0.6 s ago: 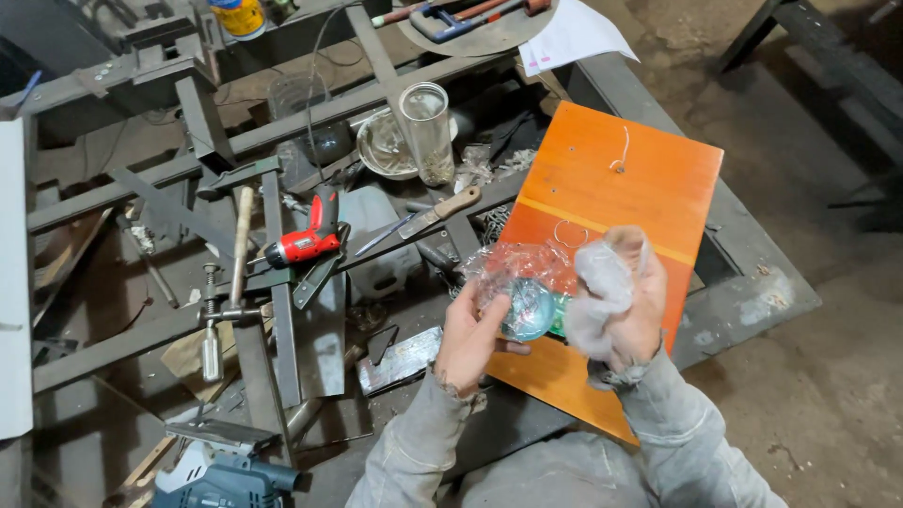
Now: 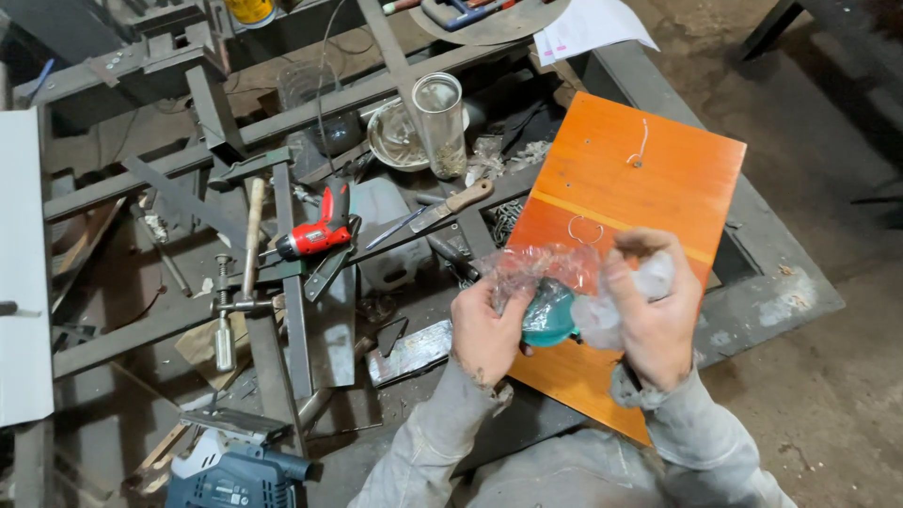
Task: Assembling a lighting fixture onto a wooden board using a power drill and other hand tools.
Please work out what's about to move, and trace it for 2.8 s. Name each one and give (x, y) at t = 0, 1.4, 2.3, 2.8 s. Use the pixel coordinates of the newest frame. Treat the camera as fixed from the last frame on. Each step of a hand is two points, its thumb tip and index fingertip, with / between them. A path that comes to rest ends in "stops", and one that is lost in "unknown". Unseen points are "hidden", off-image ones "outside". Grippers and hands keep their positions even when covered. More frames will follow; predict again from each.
teal round disc: (545, 313) (524, 290) (526, 296) (528, 302)
clear crinkled plastic wrapper: (543, 268) (665, 291) (666, 323) (701, 352)
white foam wrapping sheet: (621, 298) (695, 249) (730, 299) (774, 335)
left hand: (529, 288)/(536, 274) (516, 284)/(508, 269) (518, 293)/(510, 271) (522, 301)/(517, 279)
right hand: (609, 258)/(621, 245) (671, 252)/(663, 282) (682, 277)/(684, 303) (728, 304)/(725, 319)

